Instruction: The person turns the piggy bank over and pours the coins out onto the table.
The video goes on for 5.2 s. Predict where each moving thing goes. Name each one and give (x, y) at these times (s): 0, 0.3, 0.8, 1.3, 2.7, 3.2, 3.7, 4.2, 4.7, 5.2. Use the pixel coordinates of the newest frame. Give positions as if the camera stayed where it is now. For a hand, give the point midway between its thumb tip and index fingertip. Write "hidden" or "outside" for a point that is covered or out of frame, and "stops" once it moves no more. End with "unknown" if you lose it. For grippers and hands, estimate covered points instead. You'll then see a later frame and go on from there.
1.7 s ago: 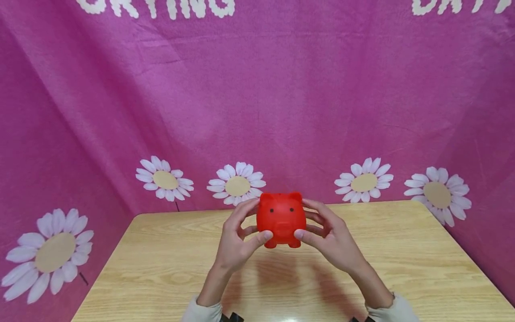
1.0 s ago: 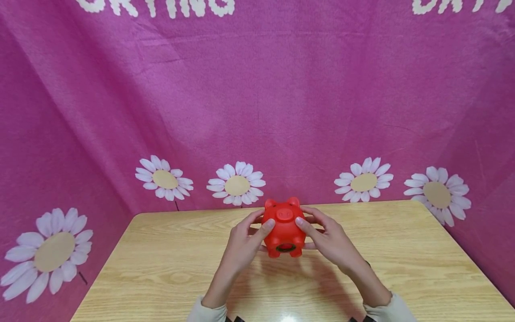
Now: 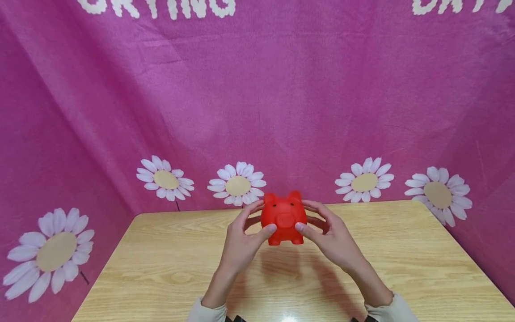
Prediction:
left hand: (274, 209) (273, 216) (274, 220) (274, 217) (274, 210) (274, 211) (274, 211) (272, 220) stops
right hand: (298, 212) (302, 216) (304, 221) (302, 217) (297, 213) (298, 214) (298, 214) (303, 220) (304, 222) (302, 218)

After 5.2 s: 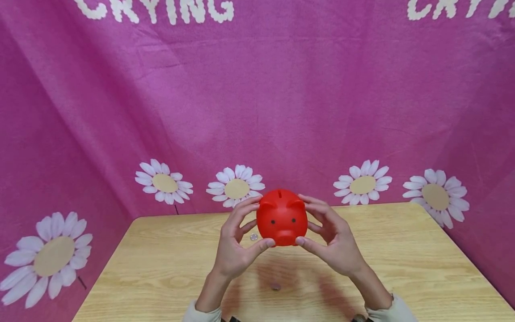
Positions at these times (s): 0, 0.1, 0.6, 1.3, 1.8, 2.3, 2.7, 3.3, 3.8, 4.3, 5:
red piggy bank: (282, 217) (281, 218) (281, 221) (282, 230) (282, 226) (283, 222) (283, 217) (282, 217) (281, 220) (281, 223) (282, 237)

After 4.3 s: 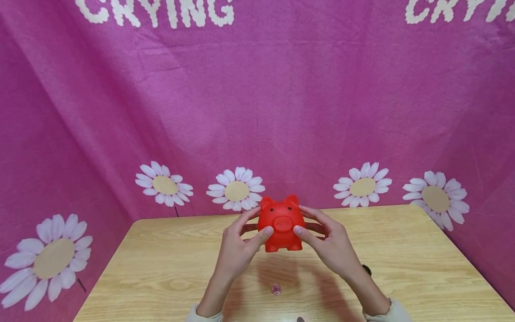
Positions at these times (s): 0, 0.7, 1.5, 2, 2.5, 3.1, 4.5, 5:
red piggy bank: (281, 224) (282, 239) (282, 232) (284, 225) (283, 218) (283, 217) (281, 238) (281, 234)

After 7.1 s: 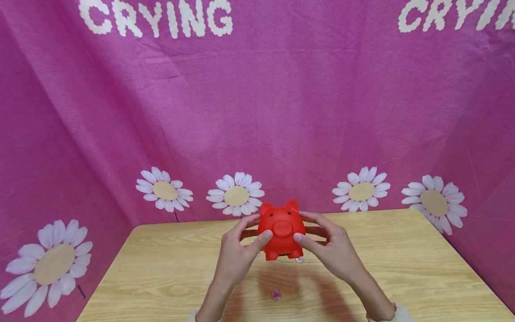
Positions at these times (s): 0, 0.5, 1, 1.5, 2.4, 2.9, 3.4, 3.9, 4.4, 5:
red piggy bank: (282, 230) (280, 242) (281, 241) (283, 227) (281, 224) (280, 229) (280, 238) (283, 240) (282, 236) (283, 223)
right hand: (296, 223) (293, 226) (293, 226) (301, 230) (299, 226) (296, 221) (293, 222) (295, 225) (294, 224) (304, 230)

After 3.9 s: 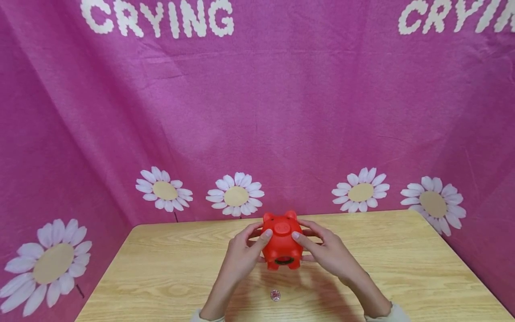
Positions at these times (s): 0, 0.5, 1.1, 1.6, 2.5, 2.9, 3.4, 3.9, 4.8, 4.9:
red piggy bank: (282, 241) (282, 236) (283, 223) (281, 225) (282, 242) (283, 224) (282, 222) (279, 237) (281, 226) (282, 221)

